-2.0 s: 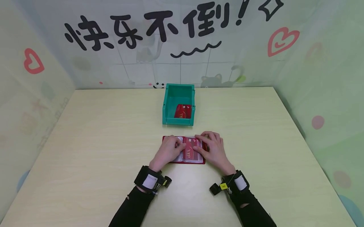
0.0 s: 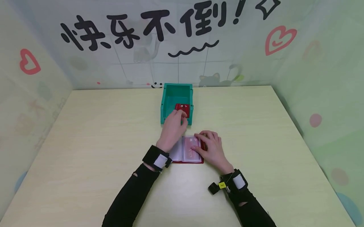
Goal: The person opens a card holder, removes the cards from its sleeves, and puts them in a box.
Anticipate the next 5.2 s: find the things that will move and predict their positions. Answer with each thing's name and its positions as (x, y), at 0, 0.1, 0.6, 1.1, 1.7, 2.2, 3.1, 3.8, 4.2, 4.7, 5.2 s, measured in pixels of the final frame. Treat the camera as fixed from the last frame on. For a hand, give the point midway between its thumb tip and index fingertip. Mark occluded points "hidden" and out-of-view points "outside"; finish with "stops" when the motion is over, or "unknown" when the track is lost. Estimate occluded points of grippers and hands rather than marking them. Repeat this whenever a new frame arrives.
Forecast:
red VIP card: (192, 149) (192, 149) (192, 149) (192, 149) (190, 149) (188, 149) (171, 139) (179, 104) (182, 109) stops
left hand: (184, 119) (185, 127) (182, 130) (178, 141) (179, 141) (180, 143) (165, 130) (174, 104) (179, 111) (182, 115) (185, 134)

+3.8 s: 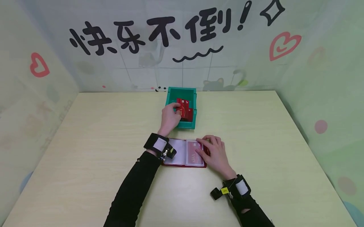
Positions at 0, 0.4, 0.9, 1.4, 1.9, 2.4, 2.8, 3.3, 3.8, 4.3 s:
red VIP card: (183, 108) (185, 113) (186, 114) (186, 116) (186, 116) (186, 116) (186, 116) (186, 116) (186, 116) hidden
red VIP card: (195, 153) (195, 153) (195, 153) (195, 153) (195, 153) (194, 154) (193, 155) (190, 154) (179, 134) (184, 112)
left hand: (178, 108) (182, 115) (185, 119) (188, 138) (180, 147) (184, 148) (183, 149) (183, 150) (175, 126) (180, 110)

